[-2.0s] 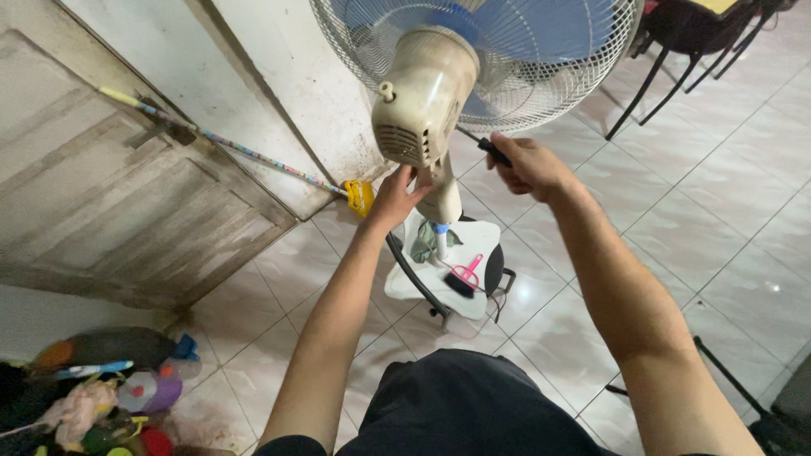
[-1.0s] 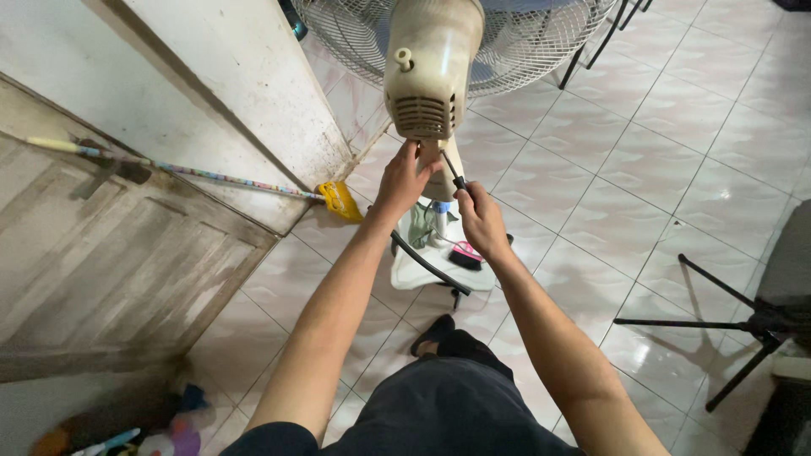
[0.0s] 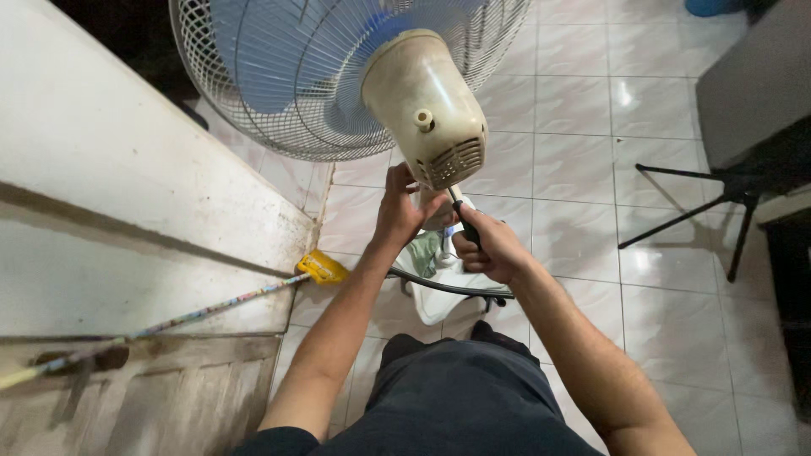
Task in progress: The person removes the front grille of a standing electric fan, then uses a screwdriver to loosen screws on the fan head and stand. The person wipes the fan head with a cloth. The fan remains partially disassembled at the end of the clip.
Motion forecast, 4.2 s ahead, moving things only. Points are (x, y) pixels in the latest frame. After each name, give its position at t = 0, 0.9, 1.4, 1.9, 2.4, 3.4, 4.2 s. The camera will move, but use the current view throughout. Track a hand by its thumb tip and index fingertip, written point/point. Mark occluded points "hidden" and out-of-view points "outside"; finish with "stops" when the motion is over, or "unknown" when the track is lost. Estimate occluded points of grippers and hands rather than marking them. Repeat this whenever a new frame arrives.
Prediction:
standing fan with blue blades: (416, 104) (444, 101) stops
right hand: (461, 211)/(455, 221) (465, 215)/(470, 214) (453, 220)/(464, 212) (457, 219)/(463, 215) stops

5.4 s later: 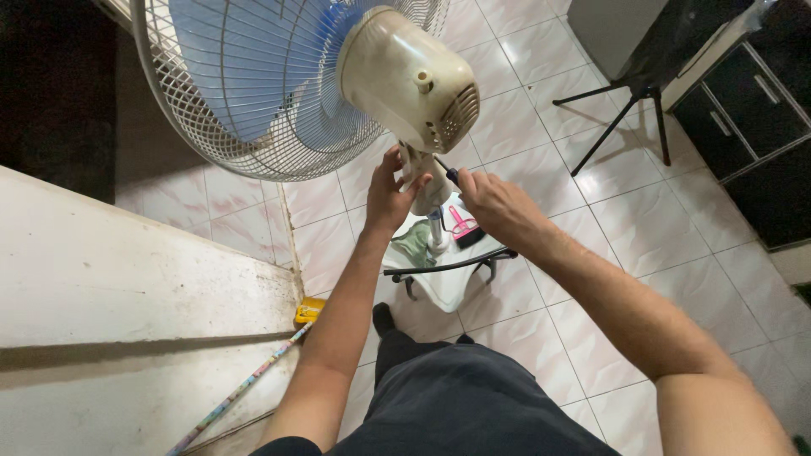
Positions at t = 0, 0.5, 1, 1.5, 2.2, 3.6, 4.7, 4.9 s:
black-handled screwdriver: (452, 175) (459, 180) (437, 202) (438, 200) (434, 190) (439, 200) (439, 201) (434, 194)
standing fan with blue blades: (395, 82) (395, 81) (402, 81) (409, 88) (416, 85) (408, 86) (411, 87) (415, 88)
left hand: (431, 178)/(403, 144) (428, 180)/(404, 145) (417, 187)/(403, 147) stops
right hand: (466, 190)/(468, 196) (469, 185)/(457, 197) (437, 212)/(439, 207) (442, 210)/(446, 201) (440, 206)/(445, 196) (447, 189)/(436, 209) (447, 195)/(441, 207) (444, 216)/(450, 204)

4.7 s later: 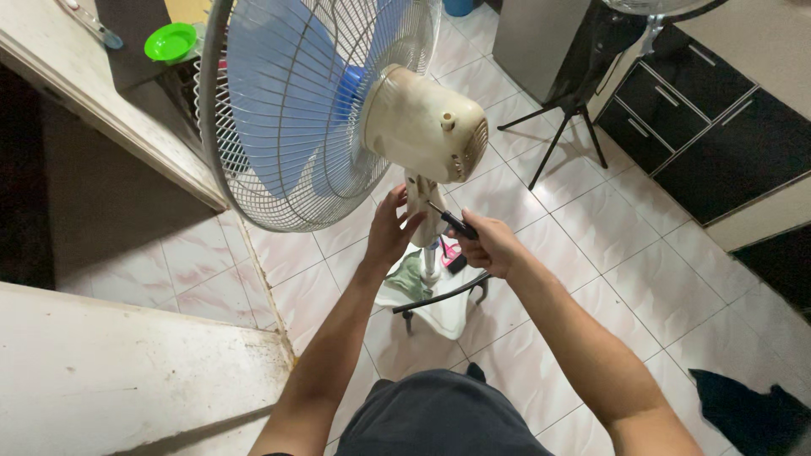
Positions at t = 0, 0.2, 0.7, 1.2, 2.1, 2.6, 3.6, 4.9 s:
black-handled screwdriver: (454, 222) (451, 215) (449, 217) (449, 218) (466, 233) (472, 226) (471, 221) (467, 219)
standing fan with blue blades: (411, 124) (414, 124) (417, 123) (418, 128) (375, 127) (388, 133) (393, 126) (390, 113)
left hand: (427, 215)/(410, 182) (428, 216)/(411, 184) (430, 217)/(413, 186) (432, 221)/(415, 187) (428, 230)/(406, 203) (435, 231)/(409, 203) (435, 230)/(411, 204) (427, 222)/(407, 199)
right hand: (461, 215)/(455, 227) (465, 233)/(467, 222) (456, 229)/(462, 226) (453, 219)/(447, 230) (468, 237)/(464, 240) (472, 229)/(470, 232) (484, 233)/(479, 220) (476, 230)/(472, 219)

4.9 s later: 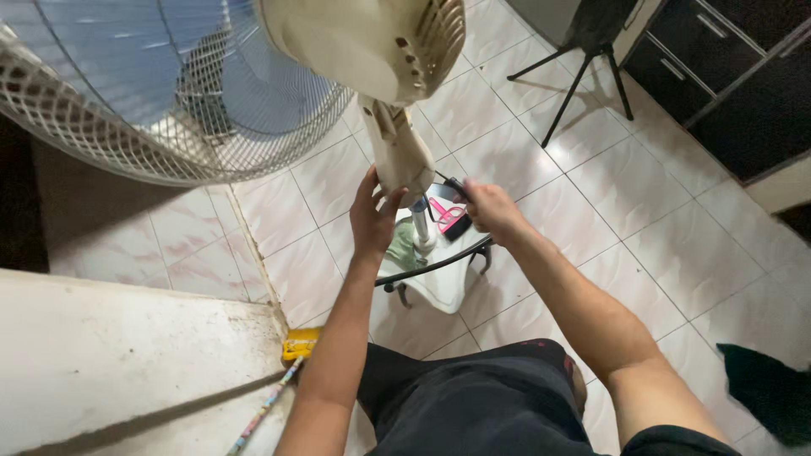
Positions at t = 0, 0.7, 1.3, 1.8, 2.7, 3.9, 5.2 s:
black-handled screwdriver: (455, 185) (459, 181) (463, 183) (468, 185) (487, 276) (446, 232) (446, 223)
standing fan with blue blades: (352, 51) (367, 81) (360, 74) (369, 80) (379, 87) (389, 78) (382, 34)
left hand: (406, 189)/(381, 162) (410, 186)/(386, 160) (411, 187)/(389, 161) (411, 197)/(393, 167) (462, 232)/(477, 224) (413, 199)/(406, 174) (411, 195)/(406, 173)
right hand: (465, 198)/(462, 185) (467, 184)/(466, 189) (467, 170)/(464, 193) (468, 192)/(472, 193) (500, 276)/(477, 267) (448, 240)/(450, 231) (443, 228)/(439, 226)

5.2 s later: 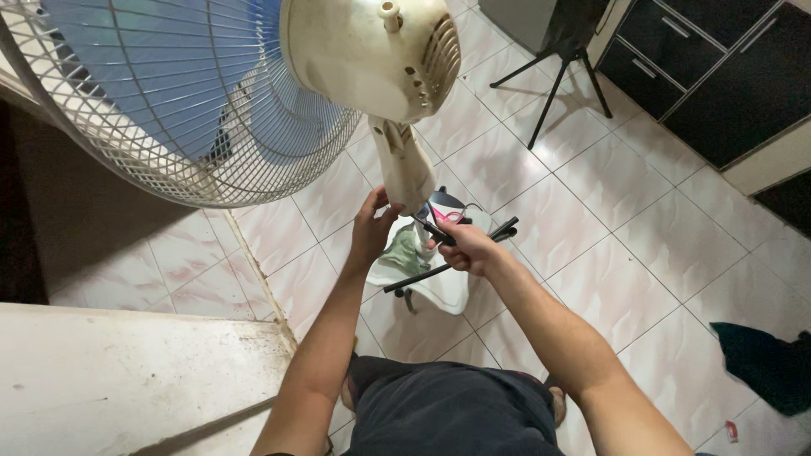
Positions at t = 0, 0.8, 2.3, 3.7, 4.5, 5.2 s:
black-handled screwdriver: (436, 231) (427, 226) (433, 233) (425, 225) (423, 226) (468, 223)
standing fan with blue blades: (361, 61) (365, 77) (376, 88) (367, 70) (377, 104) (368, 91)
left hand: (400, 207)/(394, 186) (400, 209)/(393, 189) (402, 207)/(392, 188) (399, 207)/(390, 188) (403, 207)/(395, 189) (422, 184)/(385, 157)
right hand: (434, 235)/(430, 234) (430, 240)/(435, 225) (435, 214)/(430, 238) (425, 234)/(430, 228) (425, 219)/(425, 234) (473, 226)/(467, 239)

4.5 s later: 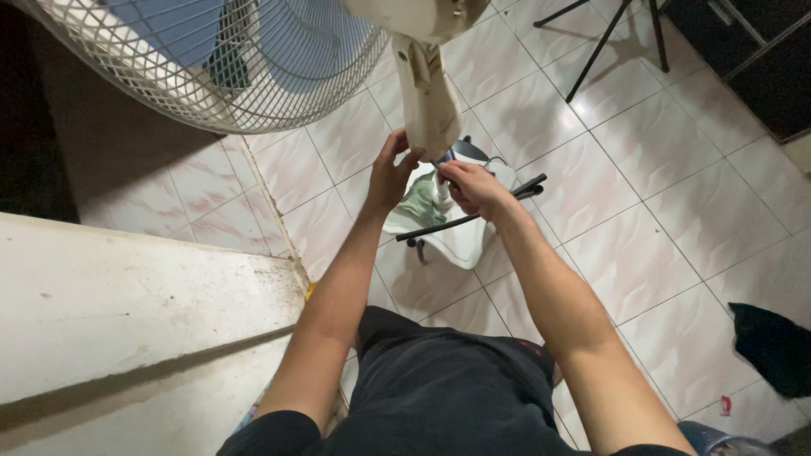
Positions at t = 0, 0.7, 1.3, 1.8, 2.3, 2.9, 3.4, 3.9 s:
black-handled screwdriver: (441, 171) (489, 172) (563, 114) (520, 72) (497, 28) (484, 20) (467, 8) (470, 10)
standing fan with blue blades: (403, 25) (393, 5) (398, 15) outside (351, 0) outside outside outside
left hand: (421, 149)/(414, 128) (444, 123)/(406, 89) (456, 54)/(413, 45) (441, 93)/(412, 59) (429, 59)/(383, 53) (419, 47)/(383, 48) (430, 42)/(397, 46) (430, 56)/(396, 55)
right hand: (443, 164)/(442, 180) (494, 176)/(485, 190) (569, 119)/(557, 133) (532, 84)/(517, 75) (508, 42)/(489, 14) (498, 25)/(475, 13) (495, 18)/outside (494, 20)/outside

